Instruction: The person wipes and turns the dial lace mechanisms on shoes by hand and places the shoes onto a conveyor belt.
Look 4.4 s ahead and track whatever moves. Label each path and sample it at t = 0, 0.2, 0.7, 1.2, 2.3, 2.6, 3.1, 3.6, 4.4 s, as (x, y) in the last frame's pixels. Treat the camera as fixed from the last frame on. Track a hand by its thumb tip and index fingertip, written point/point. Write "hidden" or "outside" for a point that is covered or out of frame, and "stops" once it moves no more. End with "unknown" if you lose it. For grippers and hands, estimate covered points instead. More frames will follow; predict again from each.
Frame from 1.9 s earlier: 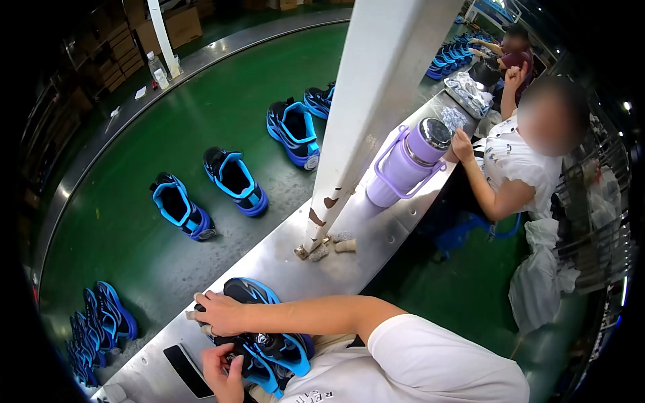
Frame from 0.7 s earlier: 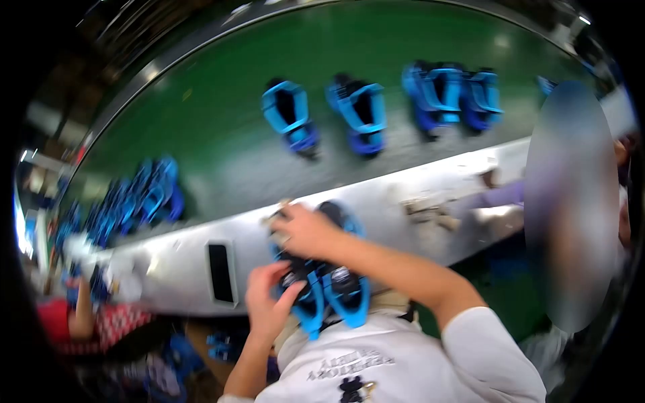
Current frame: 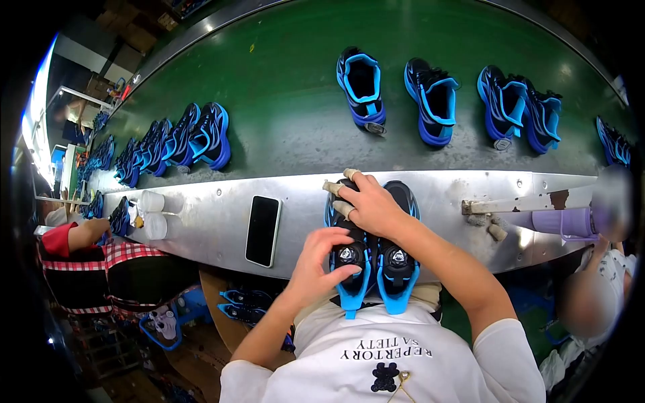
black and blue sneaker: (348, 242) (351, 243) (364, 253) (372, 268) (380, 238) (379, 237) (391, 233) (371, 205) (278, 105)
black and blue sneaker: (398, 247) (398, 247) (398, 247) (398, 247) (398, 247) (398, 247) (429, 234) (419, 223) (307, 110)
black and blue sneaker: (361, 89) (361, 89) (361, 89) (361, 89) (361, 89) (361, 89) (361, 89) (361, 89) (347, 91)
black and blue sneaker: (432, 102) (432, 102) (432, 102) (432, 102) (432, 102) (432, 102) (432, 102) (432, 102) (430, 132)
left hand: (354, 268)/(349, 245) (355, 266)/(351, 247) (360, 266)/(356, 251) (357, 263)/(353, 248) (372, 265)/(375, 237) (377, 262)/(379, 244) (385, 275)/(384, 254) (394, 242)/(390, 250) (365, 117)/(365, 98)
right hand: (340, 206)/(329, 186) (342, 206)/(331, 186) (347, 206)/(337, 186) (353, 230)/(342, 208) (397, 262)/(384, 222) (416, 252)/(406, 221) (422, 283)/(420, 236) (451, 194)/(445, 169) (440, 162)/(443, 154)

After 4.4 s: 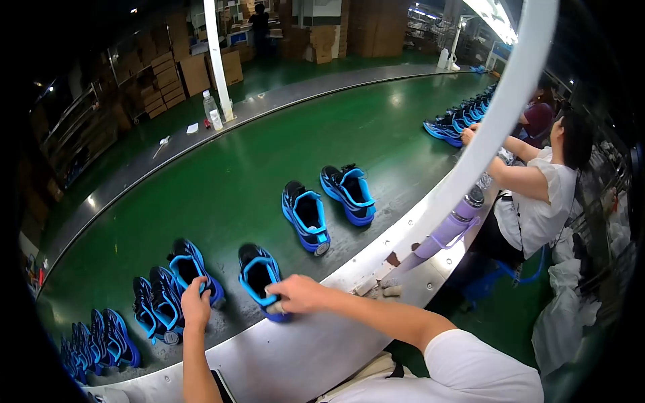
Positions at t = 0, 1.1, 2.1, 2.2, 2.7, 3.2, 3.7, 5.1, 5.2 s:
black and blue sneaker: (193, 272) (281, 366) (285, 359) (287, 360) (288, 355) (292, 354) (299, 355) (301, 349) (301, 349)
black and blue sneaker: (262, 281) (322, 350) (326, 346) (325, 345) (326, 343) (332, 342) stops
left hand: (211, 294)/(204, 279) (308, 395)/(310, 378) (314, 382)/(302, 364) (322, 383)/(306, 365) (318, 370)/(308, 368) (313, 365)/(306, 360) (314, 364)/(306, 359) (350, 353)/(358, 348) (350, 352)/(359, 349)
right hand: (272, 309)/(273, 300) (336, 363)/(314, 355) (344, 364)/(324, 360) (346, 364)/(324, 359) (349, 368)/(330, 366) (345, 359)/(331, 353) (347, 353)/(336, 347) (339, 351)/(311, 347) (341, 348)/(309, 345)

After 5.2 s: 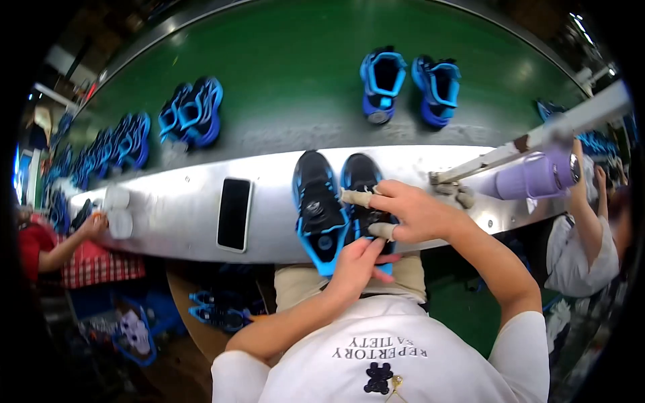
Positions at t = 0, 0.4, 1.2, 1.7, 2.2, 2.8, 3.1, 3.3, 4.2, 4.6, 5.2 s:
black and blue sneaker: (319, 210) (319, 210) (319, 210) (319, 210) (319, 210) (319, 210) (319, 210) (319, 210) (346, 204) (343, 210) (346, 213)
black and blue sneaker: (367, 212) (369, 207) (377, 205) (384, 207) (382, 209) (385, 207) (386, 205) (386, 206) (401, 213) stops
left hand: (381, 239)/(389, 243) (380, 238)/(388, 248) (387, 239)/(395, 244) (395, 232)/(389, 217) (405, 224)/(392, 206) (402, 259)/(400, 249) (401, 242)/(406, 241) (398, 240)/(407, 242) (371, 212)/(367, 197) (375, 230)/(376, 216) (375, 228)/(378, 206)
right hand: (379, 226)/(349, 198) (371, 225)/(348, 204) (377, 222)/(356, 203) (407, 228)/(404, 186) (386, 235)/(388, 193) (420, 225)/(413, 194) (404, 226)/(395, 202) (402, 223)/(398, 204) (384, 180)/(378, 159) (325, 167)/(328, 150) (331, 164)/(336, 155)

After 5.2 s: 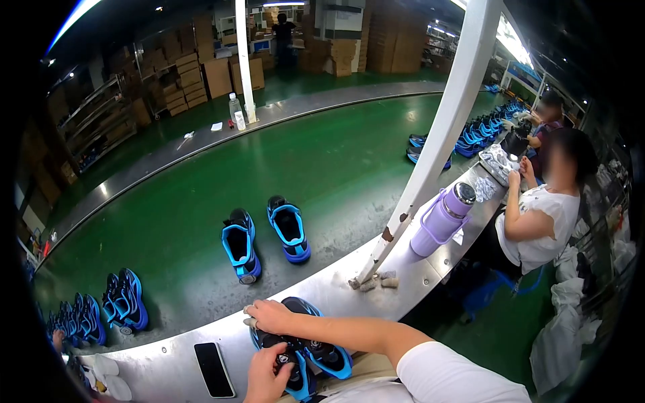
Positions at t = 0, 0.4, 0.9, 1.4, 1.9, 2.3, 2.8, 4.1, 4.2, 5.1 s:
black and blue sneaker: (281, 353) (281, 352) (283, 350) (288, 352) (289, 350) (292, 350) (298, 351) (282, 352) (283, 351) (297, 344)
black and blue sneaker: (317, 343) (317, 343) (317, 343) (317, 343) (317, 343) (317, 343) (317, 343) (317, 343) (317, 343) (329, 326)
left hand: (292, 364)/(286, 348) (297, 358)/(282, 342) (295, 360)/(293, 345) (301, 357)/(288, 343) (299, 357)/(288, 347) (306, 360)/(289, 350) (298, 359)/(290, 350) (295, 379)/(305, 372) (295, 378)/(305, 371) (319, 371)/(284, 353)
right hand: (246, 322)/(249, 313) (249, 321)/(247, 313) (257, 318)/(254, 313) (258, 319)/(255, 315) (260, 318)/(256, 314) (261, 319)/(260, 315) (297, 345)/(278, 331) (296, 364)/(277, 352) (297, 362)/(280, 353) (348, 323)/(339, 316)

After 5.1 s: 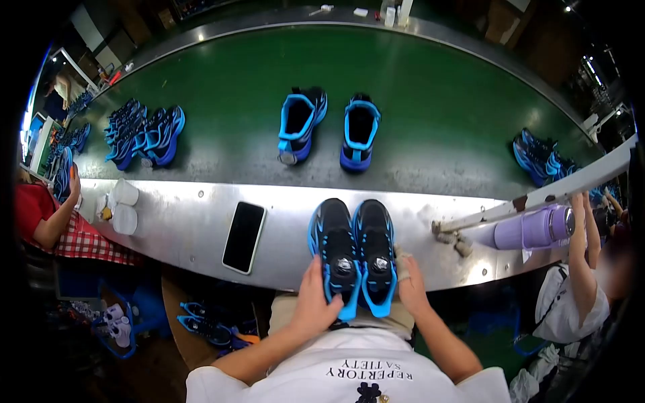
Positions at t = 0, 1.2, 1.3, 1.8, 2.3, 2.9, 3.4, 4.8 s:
black and blue sneaker: (336, 254) (418, 139) stops
black and blue sneaker: (376, 254) (460, 147) stops
black and blue sneaker: (300, 124) (329, 190) (339, 227) (364, 263) (351, 249) (355, 248) (352, 243) (349, 250)
black and blue sneaker: (360, 132) (383, 187) (387, 216) (408, 255) (402, 244) (405, 251) (399, 249) (411, 259)
left hand: (340, 296)/(318, 256) (328, 228)/(320, 217) (338, 280)/(332, 263) (343, 277)/(362, 246) (353, 280)/(364, 268) (348, 282)/(368, 262) (354, 277)/(370, 258) (396, 284)/(400, 283)
right hand: (399, 264)/(395, 251) (373, 220)/(382, 214) (382, 273)/(384, 260) (394, 268)/(391, 237) (387, 259)/(384, 244) (406, 275)/(400, 254) (391, 281)/(381, 269) (393, 270)/(380, 244)

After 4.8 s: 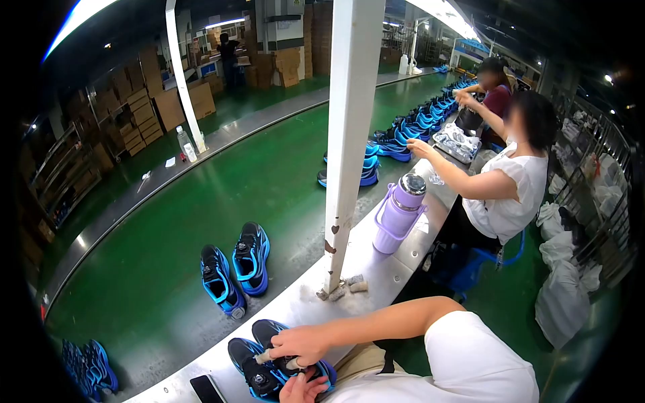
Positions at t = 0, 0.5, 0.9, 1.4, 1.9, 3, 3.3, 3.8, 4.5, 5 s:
black and blue sneaker: (290, 355) (292, 354) (291, 351) (278, 358) (274, 359) (283, 351) (286, 350) (291, 350) (298, 348) (300, 347)
left hand: (302, 375)/(311, 369) (305, 370)/(311, 363) (306, 369)/(310, 360) (301, 375)/(312, 369) (304, 373)/(315, 367) (311, 367)/(321, 361) (316, 369)/(324, 362) (310, 354)/(292, 351) (312, 354)/(296, 350) (334, 372)/(326, 363)
right hand: (292, 367)/(265, 360) (290, 369)/(270, 361) (288, 368)/(257, 357) (278, 353)/(255, 341) (284, 372)/(249, 365) (296, 368)/(268, 363) (290, 357)/(273, 345) (306, 366)/(285, 344) (315, 359)/(295, 338) (317, 354)/(298, 344)

